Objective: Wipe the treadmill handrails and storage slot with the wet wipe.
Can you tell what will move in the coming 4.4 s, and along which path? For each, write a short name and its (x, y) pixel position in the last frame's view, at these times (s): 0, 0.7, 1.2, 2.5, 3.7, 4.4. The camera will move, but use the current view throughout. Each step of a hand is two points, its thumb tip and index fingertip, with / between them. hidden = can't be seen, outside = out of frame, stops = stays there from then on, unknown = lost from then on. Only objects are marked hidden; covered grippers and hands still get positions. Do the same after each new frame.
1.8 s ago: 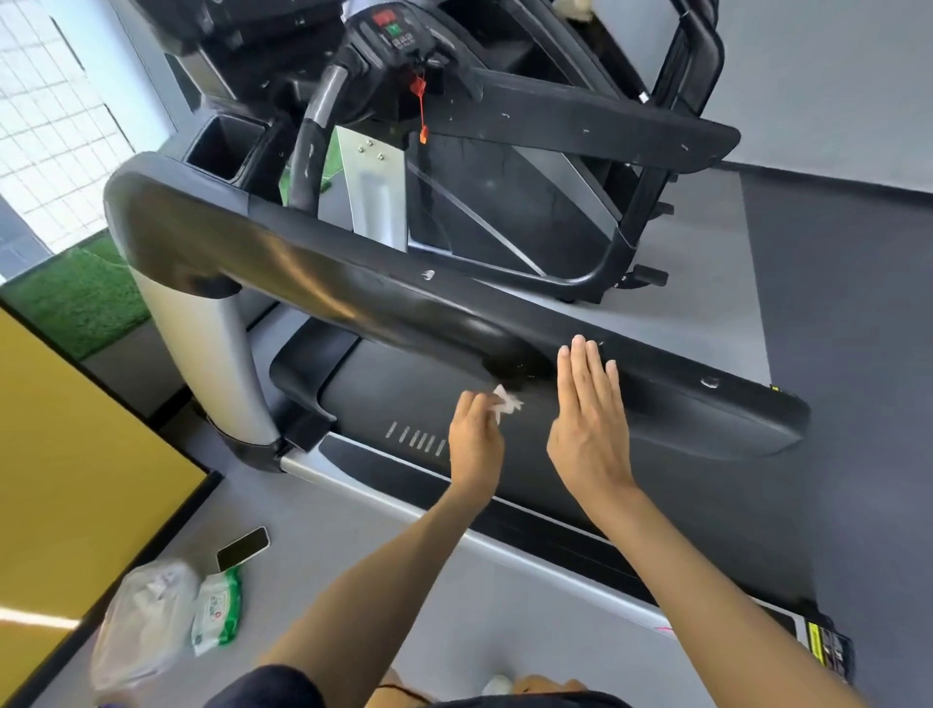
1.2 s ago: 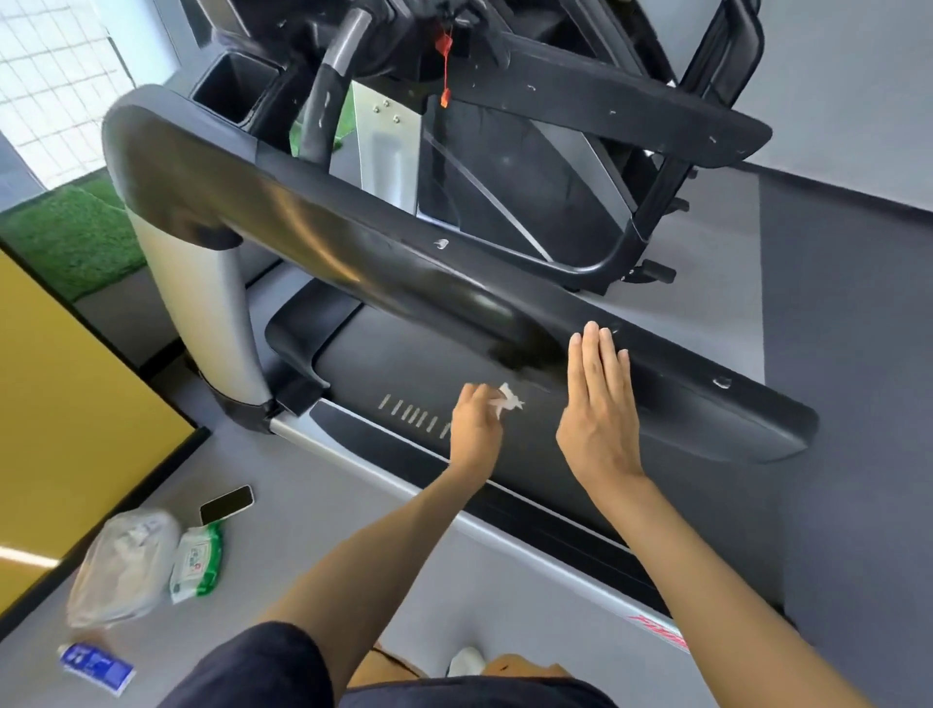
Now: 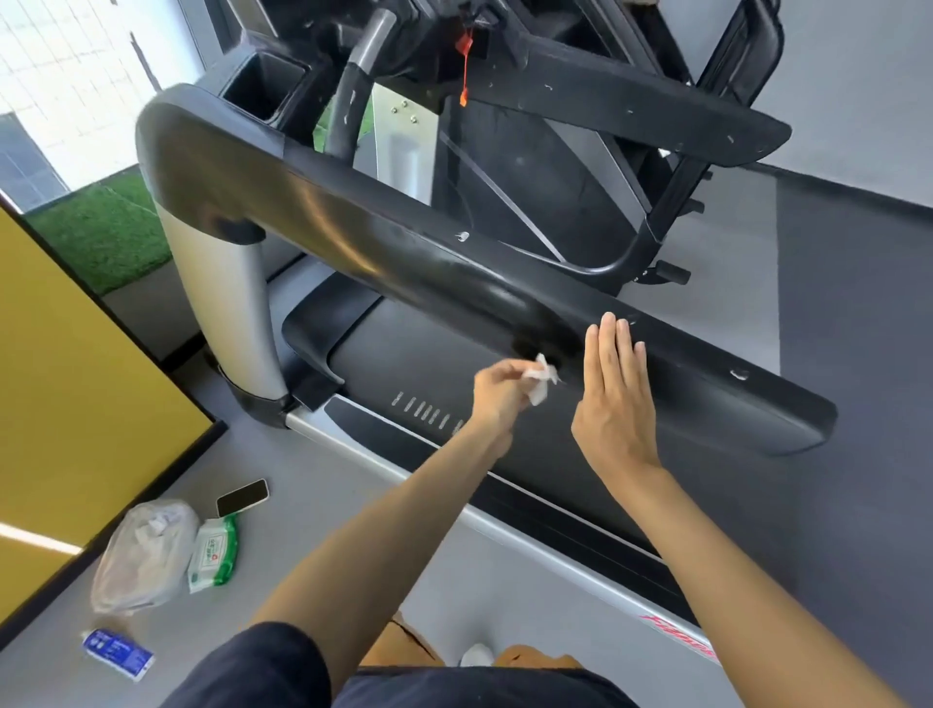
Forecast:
white wet wipe: (539, 378) (584, 395) (569, 406) (607, 392) (568, 424) (562, 442)
left hand: (533, 395)/(545, 377) (573, 401)/(584, 393) (566, 400)/(567, 384) (595, 399)/(588, 400) (552, 436)/(562, 428) (539, 434)/(556, 427)
right hand: (614, 386)/(604, 324) (616, 430)/(615, 349) (607, 416)/(634, 380) (617, 409)/(605, 402) (582, 418)/(564, 414) (592, 458)/(586, 436)

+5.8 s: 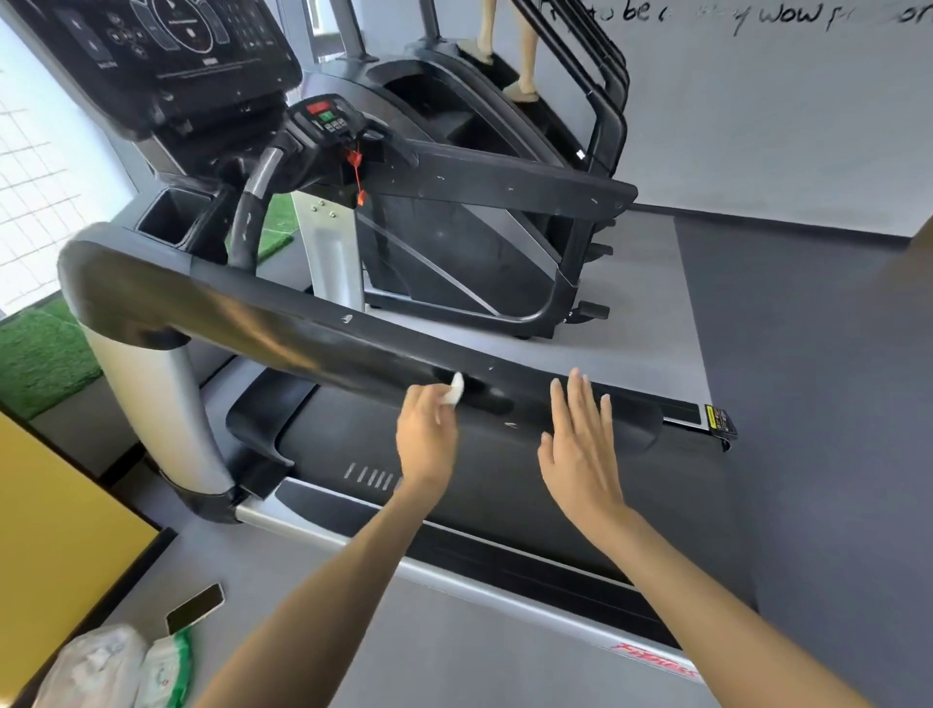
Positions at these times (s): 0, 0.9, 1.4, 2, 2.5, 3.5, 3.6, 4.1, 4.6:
white wet wipe: (453, 390) (472, 391) (418, 403) (451, 412) (465, 426) (454, 452) (442, 427) (499, 459) (551, 472)
left hand: (442, 396)/(449, 398) (463, 412)/(471, 405) (412, 400)/(428, 426) (444, 420)/(460, 433) (463, 441)/(470, 438) (448, 444)/(467, 460) (440, 438)/(451, 432) (489, 449)/(506, 469) (539, 474)/(547, 468)
right hand: (554, 440)/(563, 386) (607, 487)/(615, 415) (615, 476)/(614, 404) (621, 465)/(615, 402) (620, 466)/(614, 401) (611, 465)/(612, 401) (607, 467)/(612, 401) (654, 474)/(628, 408) (691, 474)/(671, 390)

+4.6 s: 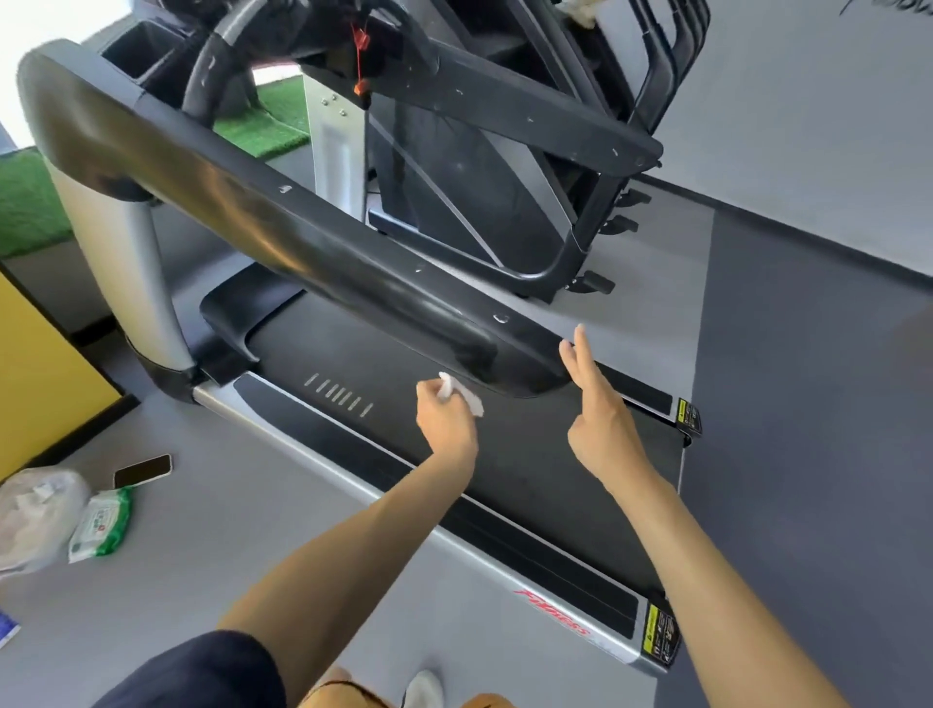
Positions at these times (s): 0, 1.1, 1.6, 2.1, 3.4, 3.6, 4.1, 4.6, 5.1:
white wet wipe: (459, 393) (451, 340) (442, 360) (471, 340) (368, 261) (306, 222) (130, 126) (194, 120) (201, 126)
left hand: (446, 392)/(456, 388) (447, 350)/(456, 351) (438, 364)/(446, 373) (461, 352)/(469, 353) (364, 257)/(372, 235) (309, 208)/(325, 200) (131, 117)/(134, 130) (177, 118)/(194, 126) (189, 125)/(202, 140)
right hand: (593, 422)/(587, 325) (586, 425)/(581, 334) (581, 426)/(579, 336) (589, 419)/(584, 332) (388, 255)/(396, 239) (327, 220)/(325, 213) (228, 142)/(227, 130) (218, 170)/(239, 153) (201, 158)/(248, 169)

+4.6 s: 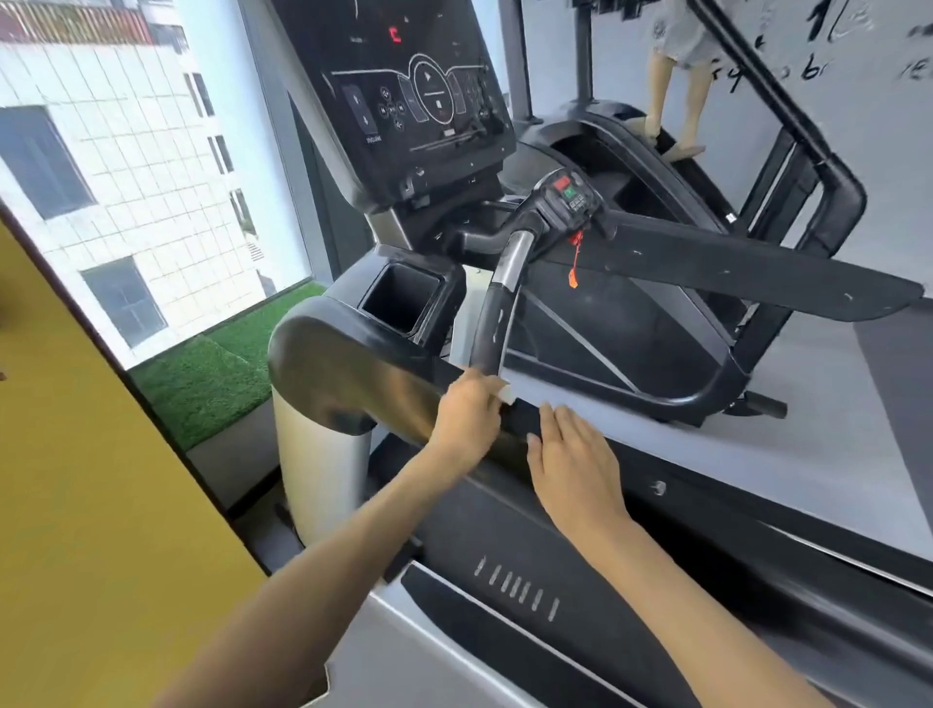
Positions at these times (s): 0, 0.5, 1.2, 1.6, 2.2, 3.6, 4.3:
white wet wipe: (504, 391) (521, 402) (441, 350) (527, 422) (542, 400) (573, 422) (662, 480)
left hand: (488, 394)/(500, 395) (510, 405)/(520, 418) (424, 360)/(436, 368) (522, 413)/(520, 419) (536, 402)/(542, 402) (541, 442)/(554, 424) (634, 485)/(651, 484)
right hand: (537, 448)/(554, 422) (532, 447)/(559, 436) (550, 468)/(578, 425) (563, 499)/(587, 446) (561, 508)/(588, 449) (698, 567)/(723, 488) (703, 572)/(725, 488)

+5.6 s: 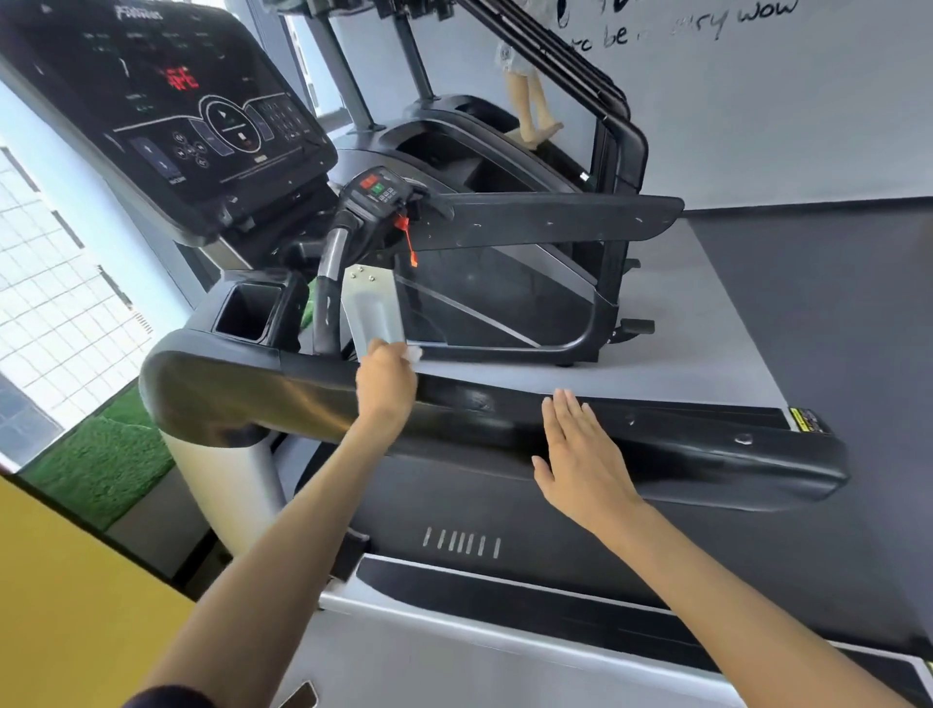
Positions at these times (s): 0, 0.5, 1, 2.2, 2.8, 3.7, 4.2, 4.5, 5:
white wet wipe: (413, 353) (441, 351) (463, 365) (538, 378) (561, 379) (575, 380) (581, 381) (724, 420) (694, 411)
left hand: (393, 364)/(404, 360) (422, 360)/(435, 352) (442, 374)/(457, 364) (515, 388)/(524, 393) (546, 393)/(555, 387) (556, 391)/(570, 383) (562, 394)/(573, 397) (701, 441)/(711, 432) (681, 436)/(682, 429)
right hand: (544, 475)/(561, 417) (538, 452)/(550, 394) (538, 452)/(548, 391) (711, 480)/(706, 411) (714, 496)/(707, 416) (718, 491)/(706, 412) (834, 483)/(795, 419) (866, 480)/(817, 419) (873, 486)/(825, 418)

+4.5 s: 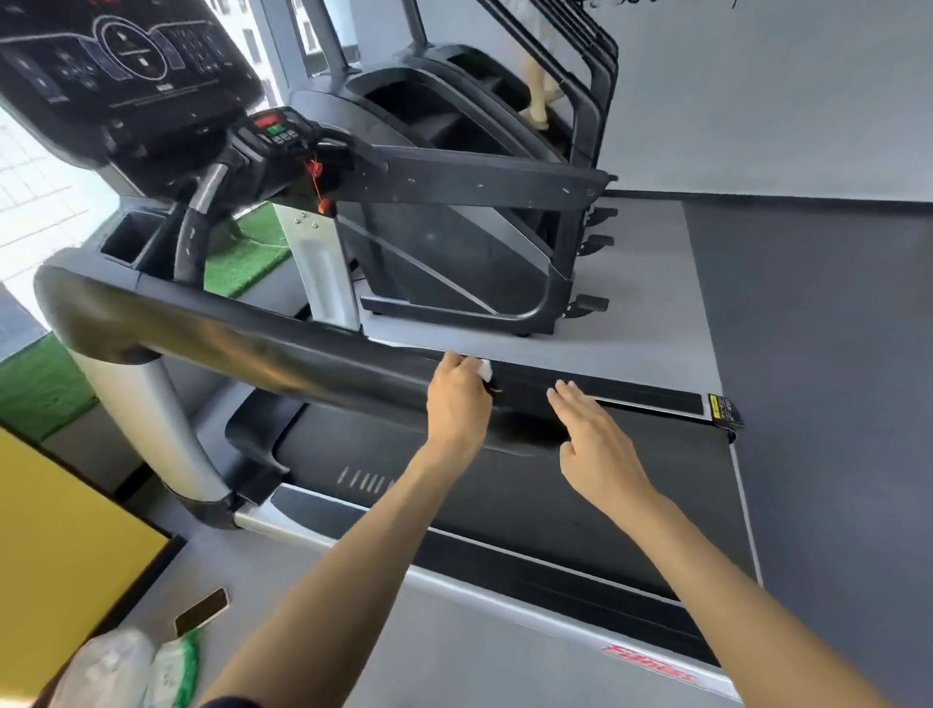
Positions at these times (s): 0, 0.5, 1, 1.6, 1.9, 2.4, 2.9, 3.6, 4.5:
white wet wipe: (484, 369) (462, 360) (470, 374) (537, 411) (493, 394) (555, 385) (582, 397) (593, 413) (563, 475)
left hand: (457, 385)/(475, 380) (441, 379)/(451, 374) (450, 404)/(468, 394) (514, 428)/(532, 424) (475, 410)/(490, 408) (537, 401)/(544, 398) (558, 430)/(571, 417) (581, 424)/(580, 422) (566, 477)/(550, 470)
right hand: (576, 430)/(553, 374) (583, 436)/(557, 374) (582, 438)/(556, 379) (582, 441)/(557, 380) (586, 444)/(565, 367) (626, 449)/(612, 382) (630, 445)/(619, 381) (629, 441)/(596, 395) (632, 406)/(569, 379)

